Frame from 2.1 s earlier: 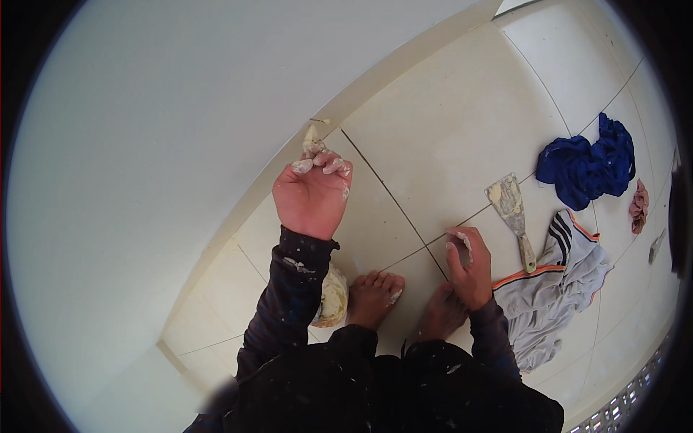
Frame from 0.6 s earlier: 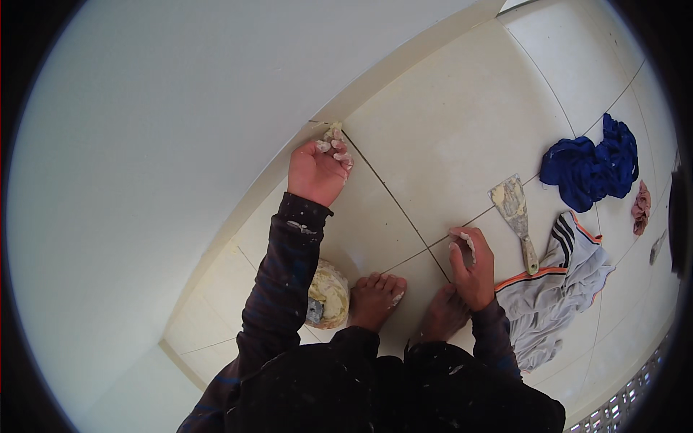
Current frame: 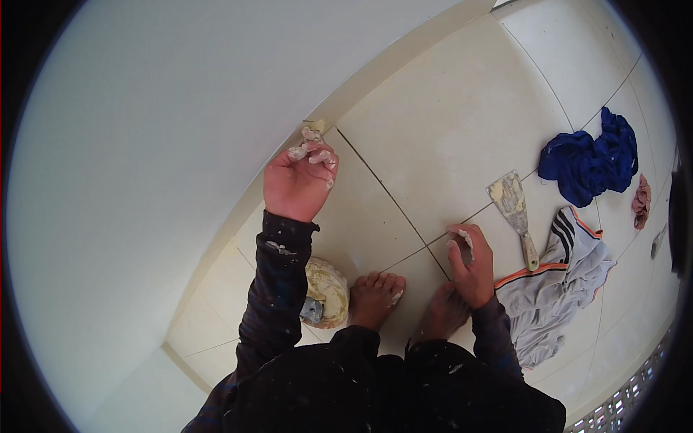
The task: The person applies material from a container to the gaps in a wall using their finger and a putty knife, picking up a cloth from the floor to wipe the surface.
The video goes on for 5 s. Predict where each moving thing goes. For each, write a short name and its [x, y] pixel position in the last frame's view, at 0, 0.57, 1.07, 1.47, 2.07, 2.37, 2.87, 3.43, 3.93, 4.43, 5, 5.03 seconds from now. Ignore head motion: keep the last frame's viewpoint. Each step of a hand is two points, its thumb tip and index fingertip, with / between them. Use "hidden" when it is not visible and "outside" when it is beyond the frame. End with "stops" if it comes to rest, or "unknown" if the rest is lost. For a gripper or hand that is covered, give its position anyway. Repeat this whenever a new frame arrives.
round tub of cream putty: [321, 293] [321, 293] [321, 293] [321, 293] [321, 293] [321, 293] [321, 293] [321, 293] [321, 293] [314, 291] [313, 272] [315, 269]
left hand: [297, 151]/[304, 134] [310, 147]/[314, 137] [318, 153]/[323, 145] [304, 149]/[309, 138] [315, 148]/[318, 141] [298, 154]/[298, 147] [321, 142]/[318, 137] [327, 173]/[329, 139] [273, 217]/[276, 191] [310, 309]/[309, 297] [324, 259]/[331, 256] [326, 255]/[333, 253]
right hand: [454, 245]/[454, 229] [454, 246]/[453, 230] [455, 246]/[453, 229] [454, 245]/[454, 229] [455, 245]/[453, 230] [455, 245]/[453, 230] [454, 245]/[453, 229] [455, 245]/[453, 229] [441, 245]/[439, 230] [334, 271]/[335, 253] [349, 256]/[353, 249] [352, 254]/[356, 247]

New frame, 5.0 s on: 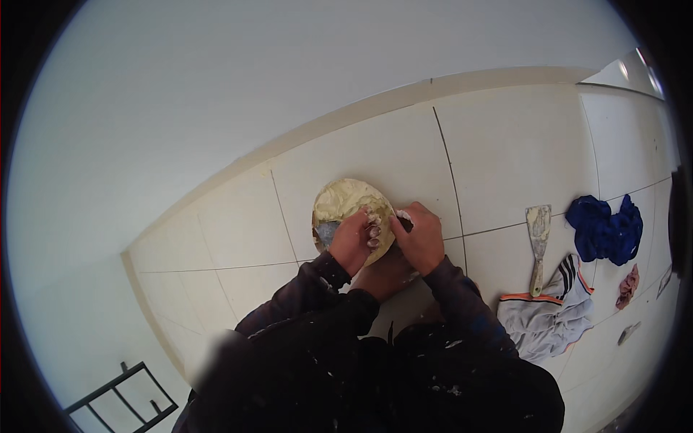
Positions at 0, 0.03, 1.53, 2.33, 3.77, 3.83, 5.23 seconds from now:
round tub of cream putty: [351, 220] [355, 217] [444, 207] [444, 207] [444, 207] [444, 207] [404, 205]
putty knife with handle: [538, 247] [538, 247] [538, 247] [538, 247] [538, 247] [538, 247] [472, 161]
left hand: [366, 212]/[374, 212] [371, 209]/[378, 210] [314, 164]/[328, 139] [418, 130]/[426, 112] [355, 156]/[361, 131] [369, 153]/[373, 130] [350, 200]/[342, 177]
right hand: [393, 219]/[398, 214] [397, 217]/[402, 213] [500, 226]/[501, 216] [543, 253]/[544, 247] [492, 238]/[496, 225] [484, 234]/[489, 220] [477, 197]/[480, 177]

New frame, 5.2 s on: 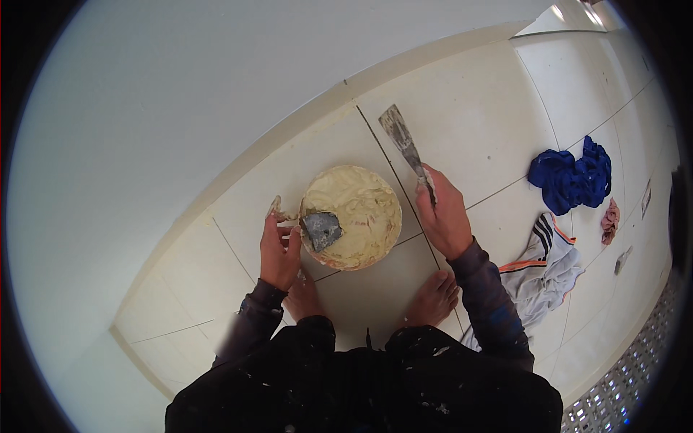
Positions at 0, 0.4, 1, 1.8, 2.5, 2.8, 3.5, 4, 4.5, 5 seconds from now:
round tub of cream putty: [351, 218] [351, 219] [349, 218] [336, 214] [330, 215] stops
putty knife with handle: [409, 153] [384, 140] [407, 198] [521, 235] stops
dark blue cloth: [571, 178] [571, 178] [571, 178] [571, 178] [511, 152] [508, 153] [513, 166] [513, 170] [520, 170] [523, 178]
left hand: [296, 229]/[281, 208] [297, 231]/[283, 212] [295, 229]/[278, 208] [285, 224]/[269, 206] [291, 236]/[273, 224] [290, 237]/[270, 222] [289, 235]/[267, 220] stops
right hand: [425, 190]/[423, 167] [397, 172]/[398, 148] [417, 243]/[424, 216] [538, 198]/[545, 182] [404, 121]/[402, 113] [411, 145]/[405, 141] [423, 156]/[426, 147] [435, 207]/[436, 203] [409, 147]/[407, 142] [461, 246]/[459, 241]

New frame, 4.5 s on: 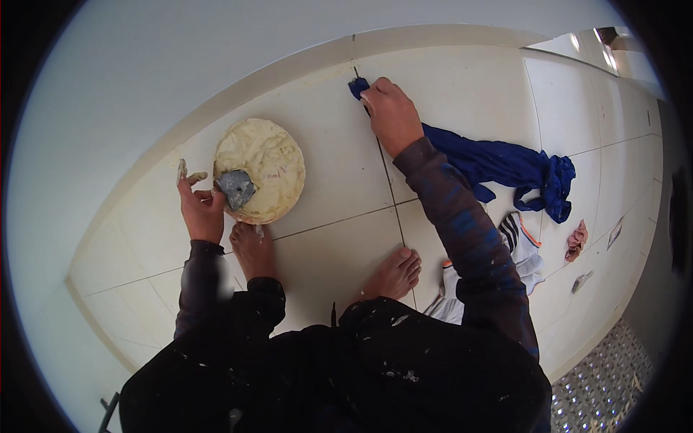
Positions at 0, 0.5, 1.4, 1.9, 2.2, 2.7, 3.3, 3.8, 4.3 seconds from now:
round tub of cream putty: [260, 171] [262, 172] [263, 175] [264, 169] [263, 166] [261, 168] [256, 169] [262, 186] [280, 198]
left hand: [216, 191]/[189, 169] [217, 193]/[193, 173] [215, 195]/[200, 175] [253, 195]/[255, 177] [266, 196]/[272, 179] [276, 195]/[287, 176] [276, 212]/[283, 198] [301, 125]/[309, 97] [350, 114]/[344, 83]
right hand: [370, 108]/[369, 102] [411, 232]/[410, 226] [377, 104]/[360, 92] [422, 241]/[403, 232] [445, 238]/[437, 231] [380, 231]/[379, 222] [391, 236]/[389, 224] [306, 204]/[316, 183] [324, 210]/[329, 203]

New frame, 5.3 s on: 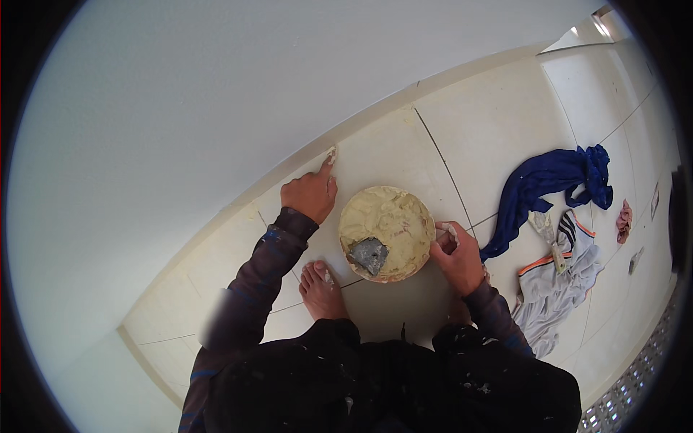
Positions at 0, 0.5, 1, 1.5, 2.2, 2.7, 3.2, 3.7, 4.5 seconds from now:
putty knife with handle: [550, 239] [550, 239] [550, 239] [550, 239] [540, 258] [490, 235] [490, 232] [485, 223] [490, 225]
left hand: [333, 182]/[330, 158] [340, 246]/[347, 232] [324, 273]/[330, 252] [318, 264]/[334, 239] [409, 277]/[443, 263] [374, 200]/[422, 201] [361, 204]/[394, 141] [386, 255]/[394, 166] [376, 237]/[384, 187]
right hand: [432, 243]/[435, 230] [431, 229]/[435, 213] [431, 228]/[434, 214] [529, 245]/[540, 236] [538, 276]/[547, 254] [504, 252]/[505, 225] [497, 254]/[499, 227] [489, 262]/[487, 235] [475, 255]/[496, 230]

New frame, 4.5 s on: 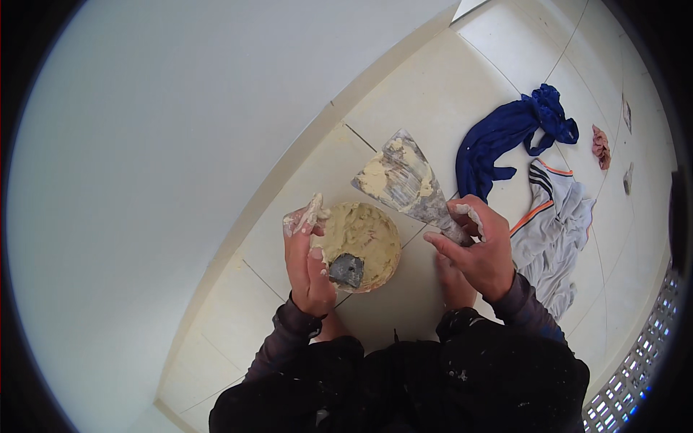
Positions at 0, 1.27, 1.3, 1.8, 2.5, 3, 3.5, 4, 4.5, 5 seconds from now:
putty knife with handle: [431, 206] [413, 215] [414, 216] [415, 217] [418, 221] [417, 219] [414, 220] [315, 280] [248, 266] [347, 276]
left hand: [323, 252]/[323, 206] [334, 229]/[320, 199] [323, 227]/[310, 200] [282, 218]/[281, 203] [256, 271]/[253, 252] [262, 249]/[262, 227] [242, 297]/[233, 277] [253, 293]/[240, 286] [283, 345]/[268, 335] [263, 311]/[262, 268]
right hand: [431, 239]/[444, 208] [416, 240]/[427, 225] [417, 240]/[428, 227] [421, 240]/[432, 227] [427, 242]/[437, 231] [428, 239]/[438, 228] [425, 239]/[434, 229] [343, 281]/[337, 264] [266, 266]/[271, 264] [371, 275]/[357, 272]

